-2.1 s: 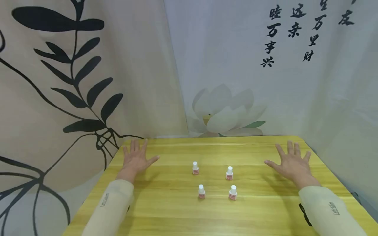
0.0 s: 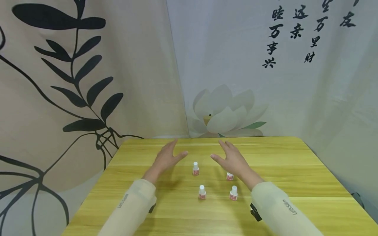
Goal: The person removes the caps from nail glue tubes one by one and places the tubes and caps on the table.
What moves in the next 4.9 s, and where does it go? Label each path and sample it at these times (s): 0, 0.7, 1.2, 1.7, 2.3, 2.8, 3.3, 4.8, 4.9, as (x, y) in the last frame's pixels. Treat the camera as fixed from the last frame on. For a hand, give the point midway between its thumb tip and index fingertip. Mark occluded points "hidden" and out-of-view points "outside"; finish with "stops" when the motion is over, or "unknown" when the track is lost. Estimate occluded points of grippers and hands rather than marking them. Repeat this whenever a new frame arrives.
left hand: (179, 145) (180, 148) (183, 153) (185, 158) (189, 161) (190, 162) (191, 163) (194, 165) (194, 165)
right hand: (212, 148) (201, 154) (200, 164) (198, 167) (192, 168) stops

